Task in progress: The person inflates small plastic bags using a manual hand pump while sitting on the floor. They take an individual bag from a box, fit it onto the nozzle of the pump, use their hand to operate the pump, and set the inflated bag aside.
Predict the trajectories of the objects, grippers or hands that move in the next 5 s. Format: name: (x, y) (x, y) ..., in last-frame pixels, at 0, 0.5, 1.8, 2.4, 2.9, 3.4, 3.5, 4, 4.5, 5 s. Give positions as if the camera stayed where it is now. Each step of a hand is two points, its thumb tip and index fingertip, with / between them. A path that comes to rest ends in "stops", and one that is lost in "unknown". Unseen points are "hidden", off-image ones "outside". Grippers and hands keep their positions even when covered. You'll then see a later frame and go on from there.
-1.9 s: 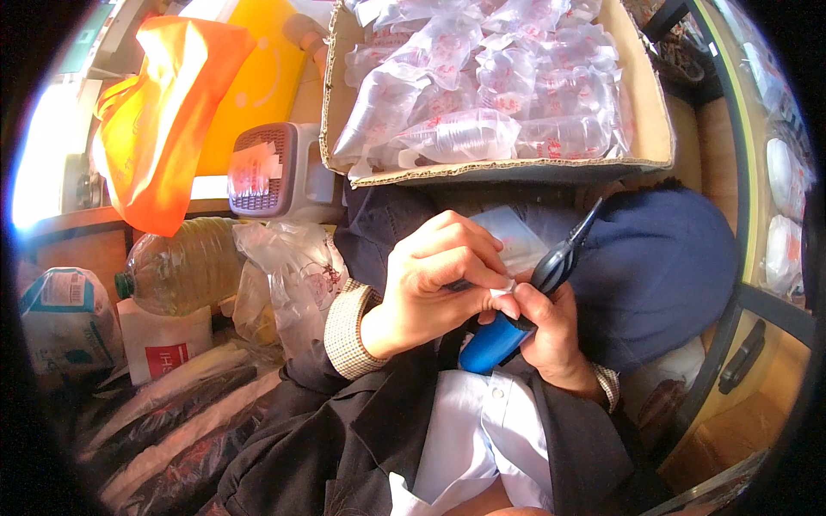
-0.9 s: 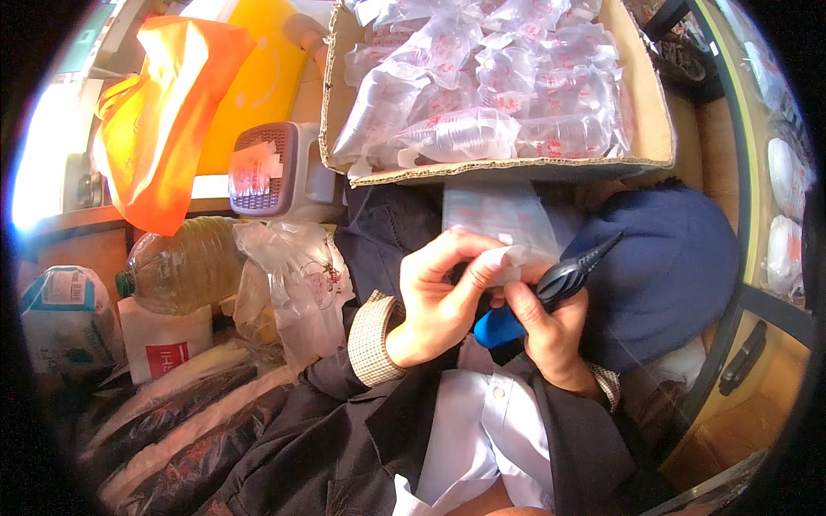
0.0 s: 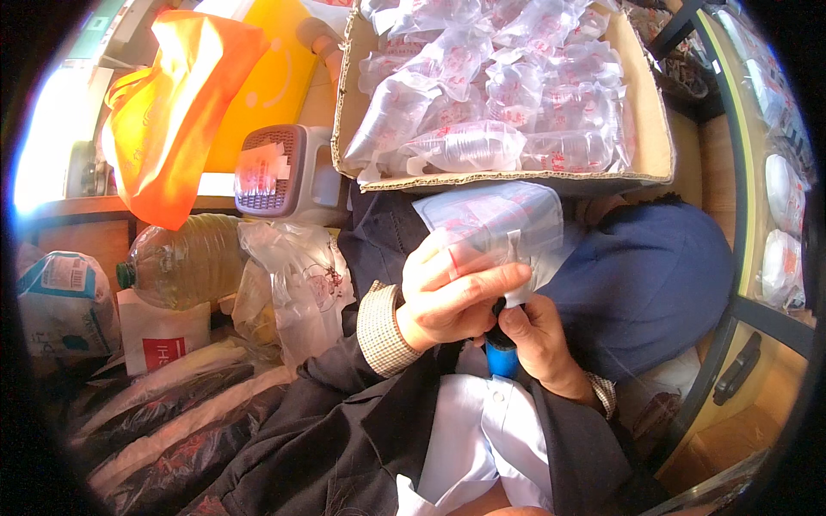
blue and black hand pump: (501, 338) hidden (439, 318) (484, 328) (487, 301) (490, 299) (493, 298) (490, 298) (486, 294) (521, 307)
small clear plastic air bag: (497, 232) (520, 234) (249, 111) (343, 26) outside outside outside hidden hidden hidden
small clear plastic air bag: hidden hidden hidden hidden hidden hidden hidden hidden (263, 165) (319, 100)
left hand: (498, 283)/(522, 270) (530, 260)/(537, 279) (261, 173)/(306, 202) (350, 119)/(390, 153) outside/(446, 13) outside/(341, 6) (304, 5)/(309, 29) (273, 162)/(268, 164) (273, 171)/(270, 175) (314, 141)/(315, 141)
right hand: (504, 314)/(485, 324) (545, 326)/(509, 246) (452, 346)/(451, 322) (470, 329)/(469, 304) (482, 315)/(475, 299) (485, 313)/(479, 300) (486, 312)/(482, 299) (486, 303)/(485, 292) (482, 299)/(481, 288) (494, 313)/(492, 312)

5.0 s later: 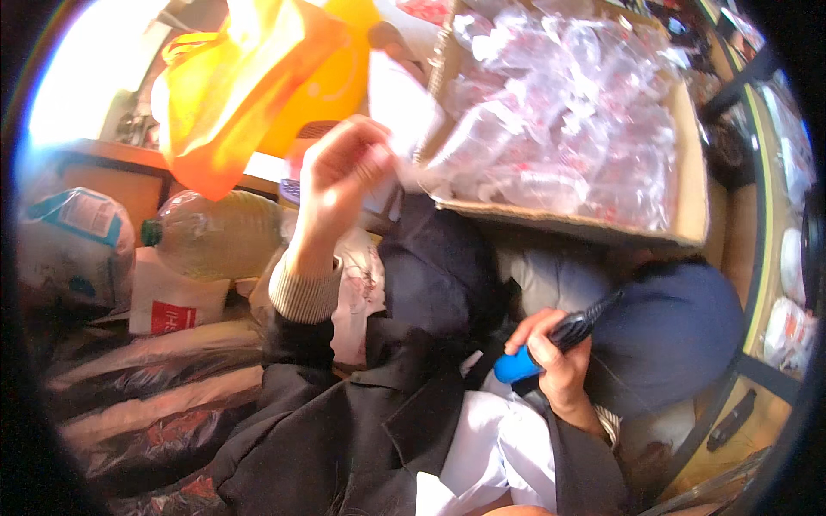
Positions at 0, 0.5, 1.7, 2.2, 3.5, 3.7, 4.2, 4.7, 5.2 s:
blue and black hand pump: (558, 339) (568, 339) (582, 335) (582, 336) (522, 362) (517, 358) (502, 346) (485, 331) (498, 338)
small clear plastic air bag: (403, 110) (565, 300) (561, 299) (559, 270) (541, 257) (585, 287) (621, 325) (327, 111) (397, 114)
left hand: (392, 150)/(391, 150) (528, 312)/(558, 283) (530, 303)/(520, 284) (544, 309)/(551, 303) (560, 289)/(571, 287) (583, 340)/(588, 334) (550, 324)/(560, 314) (372, 172)/(394, 194) (393, 196)/(437, 235)
right hand: (533, 342)/(530, 341) (550, 339)/(532, 311) (561, 324)/(551, 321) (550, 331)/(547, 324) (516, 342)/(508, 322) (609, 372)/(555, 306) (690, 366)/(680, 329) (474, 365)/(489, 329) (478, 365)/(491, 328)

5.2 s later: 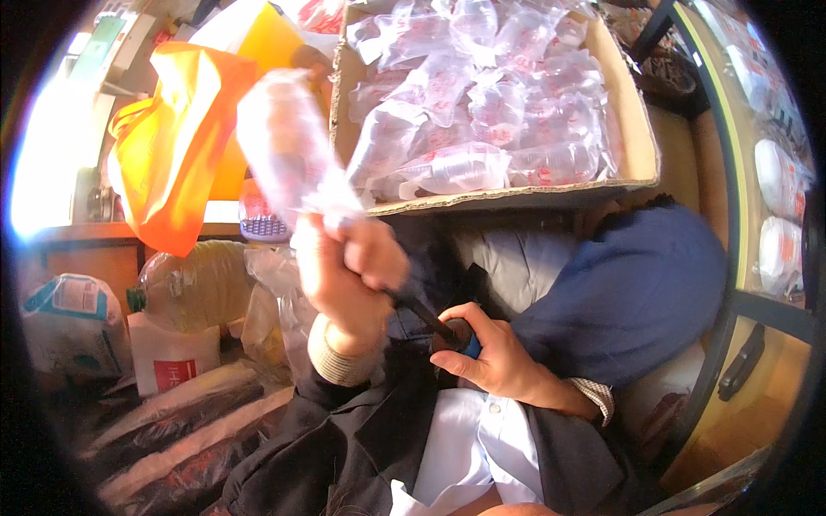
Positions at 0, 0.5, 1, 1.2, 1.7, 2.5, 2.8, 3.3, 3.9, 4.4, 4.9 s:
blue and black hand pump: (441, 329) (465, 341) (515, 337) (532, 335) (544, 336) (522, 323) (519, 322) (517, 320) (503, 314) (533, 308) (539, 308)
small clear plastic air bag: (290, 144) (391, 80) (596, 109) (613, 118) stops
small clear plastic air bag: hidden hidden hidden hidden hidden hidden (263, 191) (263, 193) (458, 235) (511, 279) (504, 256)
left hand: (305, 218)/(352, 243) (390, 159)/(418, 172) (607, 154)/(582, 159) (609, 171)/(590, 160) (415, 185)/(421, 174) (286, 200)/(275, 205) (284, 197)/(273, 201) (249, 193)/(252, 200) (448, 262)/(432, 256) (494, 330)/(475, 264) (495, 302)/(493, 276)
right hand: (434, 359)/(446, 319) (449, 362)/(455, 321) (498, 372)/(499, 315) (522, 369)/(521, 312) (540, 362)/(522, 316) (519, 349)/(505, 308) (514, 343)/(504, 305) (503, 339)/(500, 312) (478, 322)/(470, 290) (506, 303)/(503, 306) (512, 308)/(511, 288)

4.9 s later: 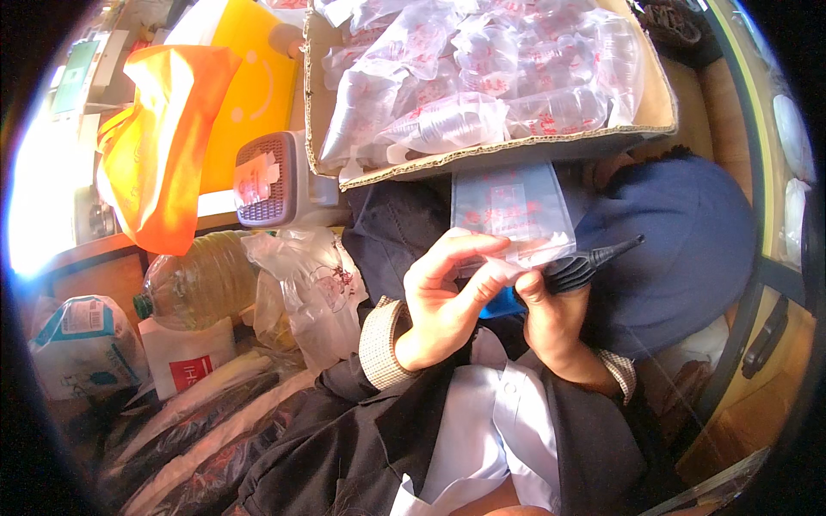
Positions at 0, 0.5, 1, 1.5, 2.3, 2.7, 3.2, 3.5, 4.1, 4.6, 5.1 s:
blue and black hand pump: (552, 277) (497, 295) (495, 304) (489, 317) (465, 294) (461, 301) (468, 309) (477, 309) (520, 313) (512, 302) (506, 294)
small clear plastic air bag: (510, 219) (480, 196) (465, 199) (478, 202) (302, 109) (346, 119) (391, 119) (298, 44) (550, 60) stops
left hand: (503, 273)/(499, 243) (464, 209)/(466, 199) (461, 235)/(483, 225) (480, 220)/(504, 226) (336, 184)/(385, 201) (365, 183)/(410, 214) (405, 197)/(436, 220) (326, 111)/(371, 122) (360, 92)/(352, 68) (268, 173)/(260, 178) (266, 175)/(265, 181)
right hand: (522, 278)/(520, 255) (498, 299)/(487, 298) (504, 277)/(483, 299) (481, 280)/(478, 266) (445, 321)/(464, 268) (445, 324)/(454, 308) (453, 325)/(452, 293) (459, 334)/(465, 278) (506, 360)/(506, 284) (508, 344)/(501, 275) (500, 332)/(501, 264)

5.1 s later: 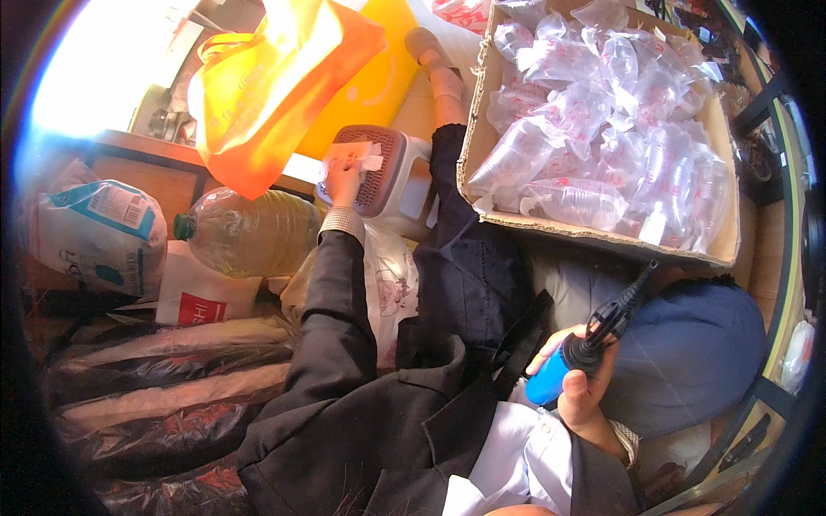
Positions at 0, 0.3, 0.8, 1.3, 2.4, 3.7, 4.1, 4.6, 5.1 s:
blue and black hand pump: (581, 352) (578, 351) (585, 353) (591, 347) (609, 348) (561, 362) (555, 374) (550, 354) (518, 330)
small clear plastic air bag: (348, 157) (344, 160) (557, 265) (578, 296) (593, 299) (557, 264) (581, 272) (617, 197) (626, 188)
left hand: (358, 162)/(353, 167) (337, 158)/(342, 160) (527, 259)/(529, 260) (576, 291)/(574, 294) (587, 327)/(597, 300) (568, 303)/(579, 305) (570, 296)/(575, 272) (603, 257)/(619, 262) (596, 232)/(598, 265)
right hand: (572, 380)/(579, 327) (568, 378)/(577, 329) (569, 355)/(556, 349) (589, 339)/(566, 318) (600, 333)/(591, 324) (578, 348)/(543, 365) (563, 353)/(552, 330) (569, 317)/(575, 285) (648, 176)/(603, 183)

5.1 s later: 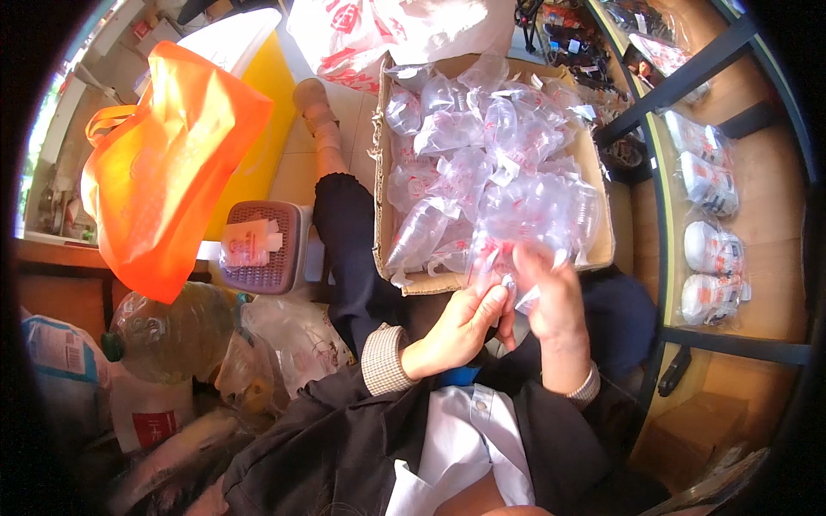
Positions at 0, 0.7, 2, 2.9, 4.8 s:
blue and black hand pump: (462, 370) (493, 351) (529, 332) (524, 325) (541, 341)
small clear plastic air bag: (514, 239) (413, 147) (468, 200) stops
small clear plastic air bag: hidden hidden hidden (248, 239) (541, 304)
left hand: (499, 288)/(505, 308) (427, 227)/(448, 241) (401, 201)/(372, 195) (256, 236)/(250, 240) (521, 315)/(522, 313)
right hand: (536, 248)/(499, 251) (487, 354)/(477, 338) (529, 347)/(520, 324) (524, 338)/(516, 312) (535, 342)/(516, 326)

